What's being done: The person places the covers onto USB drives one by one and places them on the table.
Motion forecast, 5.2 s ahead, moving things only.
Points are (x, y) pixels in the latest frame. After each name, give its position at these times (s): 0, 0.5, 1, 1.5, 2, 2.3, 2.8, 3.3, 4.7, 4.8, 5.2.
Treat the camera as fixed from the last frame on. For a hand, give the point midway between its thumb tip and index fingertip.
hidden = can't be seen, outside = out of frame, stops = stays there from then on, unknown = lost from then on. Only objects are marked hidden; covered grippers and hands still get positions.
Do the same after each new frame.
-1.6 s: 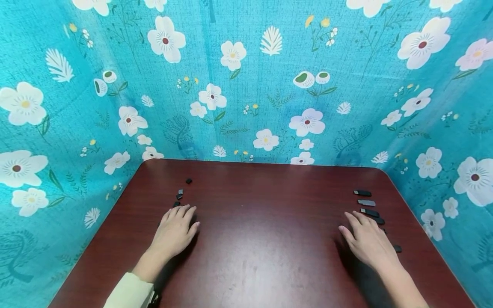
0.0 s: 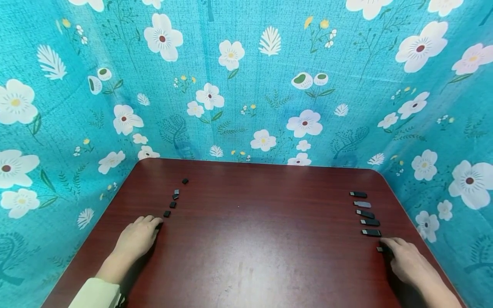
black USB drive: (386, 249) (386, 249) (386, 248) (380, 241) (366, 238) (360, 237) (353, 236) (344, 235) (313, 233) (311, 233) (305, 233)
black USB cap: (158, 227) (158, 225) (158, 225) (162, 223) (177, 224) (184, 225) (196, 223) (208, 224) (233, 228) (235, 229) (242, 231)
left hand: (163, 226) (163, 226) (162, 227) (167, 226) (185, 226) (192, 225) (201, 224) (213, 225) (238, 231) (240, 232) (247, 233)
right hand: (395, 250) (395, 250) (395, 251) (388, 244) (371, 239) (364, 238) (356, 239) (347, 239) (317, 234) (315, 234) (309, 234)

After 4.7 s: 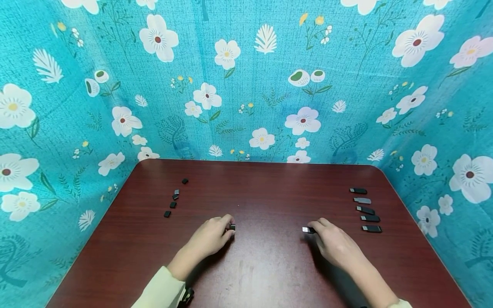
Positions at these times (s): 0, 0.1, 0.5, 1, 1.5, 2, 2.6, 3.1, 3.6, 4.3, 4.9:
black USB drive: (311, 230) (309, 230) (303, 230) (295, 230) (287, 230) (280, 231) (277, 232) stops
black USB cap: (232, 227) (234, 228) (241, 229) (248, 230) (252, 230) (255, 231) (259, 232) (261, 232) stops
left hand: (238, 229) (240, 230) (246, 232) (253, 232) (257, 233) (260, 234) (264, 235) (266, 235) stops
right hand: (316, 232) (314, 232) (308, 232) (301, 233) (293, 233) (287, 233) (284, 233) stops

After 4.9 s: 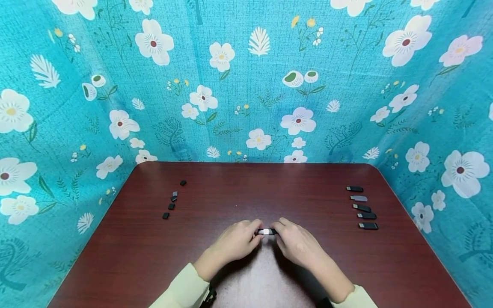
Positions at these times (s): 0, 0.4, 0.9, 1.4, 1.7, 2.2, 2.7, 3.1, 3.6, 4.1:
black USB drive: (272, 232) (271, 232) (270, 230) (267, 230) (267, 230) (267, 232) (270, 240) (269, 244) stops
black USB cap: (260, 232) (260, 231) (260, 230) (259, 228) (259, 228) (260, 231) (263, 239) (263, 244) stops
left hand: (266, 234) (267, 234) (268, 231) (267, 231) (267, 231) (266, 233) (265, 242) (265, 248) stops
right hand: (279, 234) (277, 234) (276, 233) (274, 232) (275, 232) (274, 234) (278, 242) (278, 248) stops

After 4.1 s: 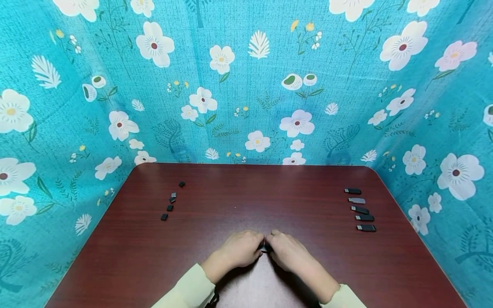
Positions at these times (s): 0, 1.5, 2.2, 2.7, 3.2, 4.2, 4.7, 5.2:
left hand: (264, 250) (236, 233) (218, 229) (208, 224) (197, 223) (180, 220) (175, 219) (172, 220)
right hand: (276, 251) (295, 235) (310, 233) (319, 232) (329, 232) (360, 233) (369, 233) (374, 234)

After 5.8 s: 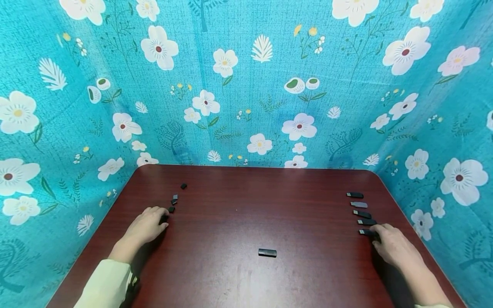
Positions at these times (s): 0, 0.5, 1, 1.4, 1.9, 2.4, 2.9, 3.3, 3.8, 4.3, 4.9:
black USB drive: (368, 233) (368, 233) (368, 232) (367, 232) (367, 233) (364, 231) (359, 229) (354, 230) (350, 228) (343, 229) (335, 229)
black USB cap: (164, 219) (165, 219) (165, 218) (165, 218) (165, 219) (163, 218) (168, 218) (174, 219) (178, 220) (184, 219) (192, 220)
left hand: (171, 220) (171, 221) (171, 221) (171, 221) (171, 221) (170, 220) (175, 219) (180, 221) (184, 222) (190, 221) (198, 222)
right hand: (379, 237) (377, 236) (375, 235) (375, 235) (374, 236) (372, 234) (367, 231) (361, 232) (355, 231) (348, 232) (340, 232)

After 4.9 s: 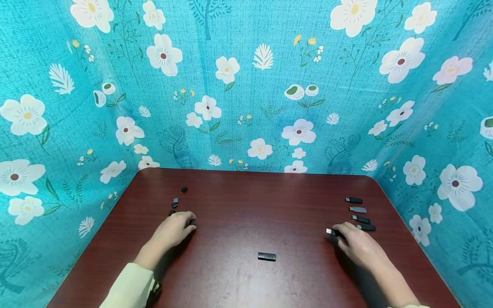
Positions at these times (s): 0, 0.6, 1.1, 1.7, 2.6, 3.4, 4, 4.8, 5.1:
black USB drive: (334, 233) (329, 232) (321, 230) (316, 229) (307, 229) (302, 229) (297, 229) (291, 229) (288, 229)
black USB cap: (193, 222) (201, 222) (208, 222) (213, 221) (222, 222) (229, 223) (234, 224) (242, 225) (244, 225)
left hand: (199, 225) (208, 225) (215, 224) (220, 223) (228, 224) (236, 225) (241, 225) (248, 227) (251, 227)
right hand: (339, 236) (334, 235) (327, 232) (322, 232) (313, 231) (307, 231) (302, 231) (296, 232) (293, 232)

